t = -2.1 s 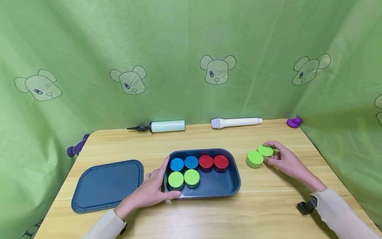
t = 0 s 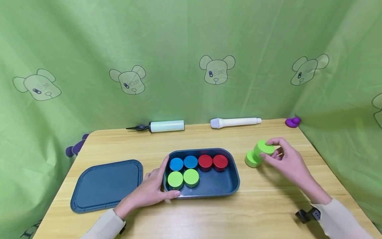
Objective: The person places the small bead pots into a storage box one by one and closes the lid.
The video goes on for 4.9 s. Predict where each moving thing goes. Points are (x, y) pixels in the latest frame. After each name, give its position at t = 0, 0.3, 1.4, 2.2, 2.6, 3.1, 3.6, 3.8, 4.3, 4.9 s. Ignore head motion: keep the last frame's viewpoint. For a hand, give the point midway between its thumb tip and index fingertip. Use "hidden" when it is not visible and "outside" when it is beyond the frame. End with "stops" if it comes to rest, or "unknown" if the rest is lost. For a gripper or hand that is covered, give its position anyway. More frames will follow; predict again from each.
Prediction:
green round bead pot: (264, 149) (259, 150) (224, 165) (211, 177) (208, 177) stops
right hand: (272, 149) (266, 150) (234, 167) (221, 178) (217, 179) (218, 178) (220, 176) (223, 173) (231, 166) (246, 158)

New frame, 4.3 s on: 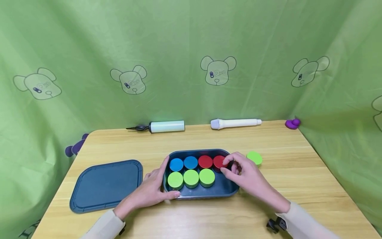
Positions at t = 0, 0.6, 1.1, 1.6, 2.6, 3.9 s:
green round bead pot: (254, 159) (254, 159) (254, 159) (254, 160) (253, 161) (244, 160)
right hand: (231, 167) (247, 159) (256, 157) (260, 160) (260, 160) (252, 159)

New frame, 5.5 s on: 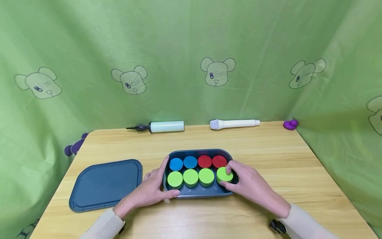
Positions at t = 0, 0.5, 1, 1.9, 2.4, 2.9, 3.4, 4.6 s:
right hand: (233, 178) (232, 179) (232, 179) (231, 178) (233, 171) (235, 168) stops

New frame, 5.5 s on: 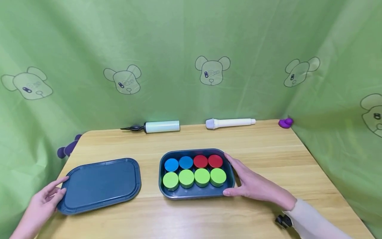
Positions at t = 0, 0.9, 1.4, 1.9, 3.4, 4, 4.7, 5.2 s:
dark blue storage box lid: (100, 185) (103, 180) (110, 176) (127, 169) (175, 165) (191, 164) (194, 162) (194, 154)
left hand: (81, 181) (80, 181) (86, 177) (103, 168) (149, 158) (163, 160) stops
right hand: (233, 170) (233, 170) (232, 168) (230, 157) (218, 156) (232, 154) (237, 151) (243, 158)

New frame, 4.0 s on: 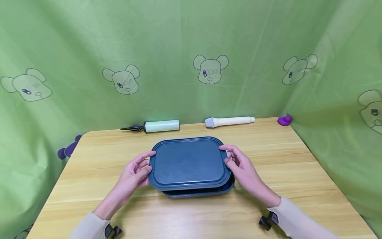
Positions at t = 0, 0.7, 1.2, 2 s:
dark blue storage box lid: (190, 163) (194, 161) (193, 152) (195, 167)
left hand: (163, 159) (166, 158) (164, 157) (175, 164)
right hand: (231, 152) (237, 149) (242, 156) (234, 160)

